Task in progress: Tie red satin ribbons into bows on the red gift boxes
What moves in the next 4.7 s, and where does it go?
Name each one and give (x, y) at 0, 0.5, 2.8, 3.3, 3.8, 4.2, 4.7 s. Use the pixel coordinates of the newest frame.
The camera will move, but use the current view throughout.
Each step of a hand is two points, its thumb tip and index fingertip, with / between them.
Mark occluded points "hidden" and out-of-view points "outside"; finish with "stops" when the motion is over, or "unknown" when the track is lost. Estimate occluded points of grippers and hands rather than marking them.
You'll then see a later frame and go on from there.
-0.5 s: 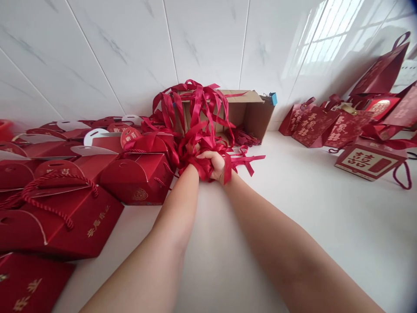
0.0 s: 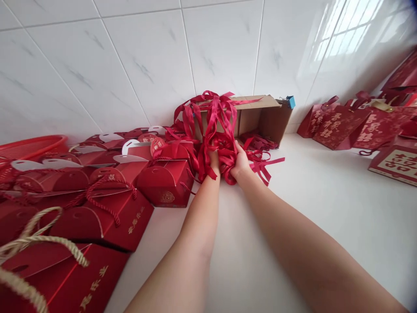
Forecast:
pile of red satin ribbons: (222, 155) (228, 162) (228, 187) (231, 184) (228, 178) stops
right hand: (234, 140)/(225, 143) (231, 162)/(235, 155) (240, 195)/(244, 190) (242, 189)/(245, 188) (242, 183)/(243, 178) stops

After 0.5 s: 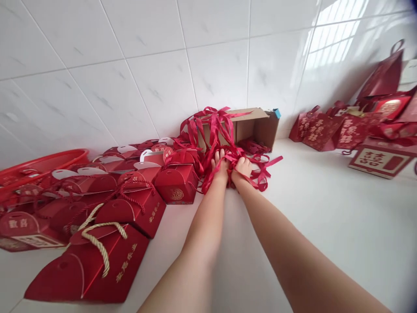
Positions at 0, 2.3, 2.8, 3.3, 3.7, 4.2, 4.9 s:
pile of red satin ribbons: (228, 165) (228, 186) (231, 183) (228, 179) (229, 181) stops
right hand: (231, 166)/(234, 159) (239, 192)/(243, 188) (240, 187)/(243, 187) (240, 182)/(242, 178) (241, 182)/(243, 179) (241, 182)/(242, 180) (241, 184)/(241, 174)

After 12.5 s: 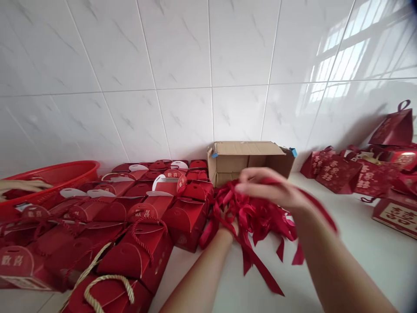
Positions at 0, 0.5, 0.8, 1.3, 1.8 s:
pile of red satin ribbons: (251, 213) (248, 207) (247, 204) (245, 203) (261, 207)
right hand: (242, 193)/(250, 196) (251, 252)/(238, 239) (254, 259)/(255, 255) (252, 205)/(249, 202) (294, 212)/(269, 179)

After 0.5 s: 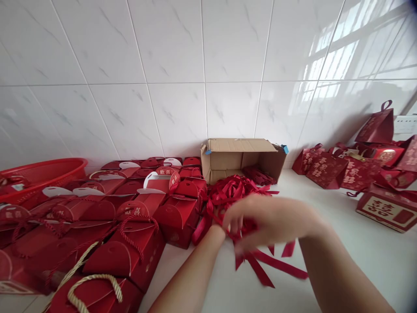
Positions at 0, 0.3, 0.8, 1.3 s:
pile of red satin ribbons: (239, 203) (238, 201) (237, 199) (251, 203)
right hand: (239, 246)/(227, 234) (244, 254)/(245, 250) (244, 202)/(241, 199) (283, 208)/(261, 176)

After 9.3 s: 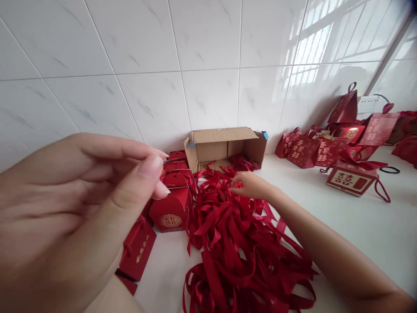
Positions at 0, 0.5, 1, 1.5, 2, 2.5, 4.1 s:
pile of red satin ribbons: (238, 239) (238, 239) (238, 239) (238, 225) (233, 221) (239, 231) (224, 231)
single dark red ribbon: hidden (235, 174) (267, 167) (272, 147) (240, 156) hidden hidden
right hand: (230, 192)/(232, 194) (235, 171)/(239, 177) (266, 152)/(273, 155) (282, 140)/(291, 146) (246, 149)/(249, 152) (230, 199)/(223, 191) (226, 224)/(228, 212)

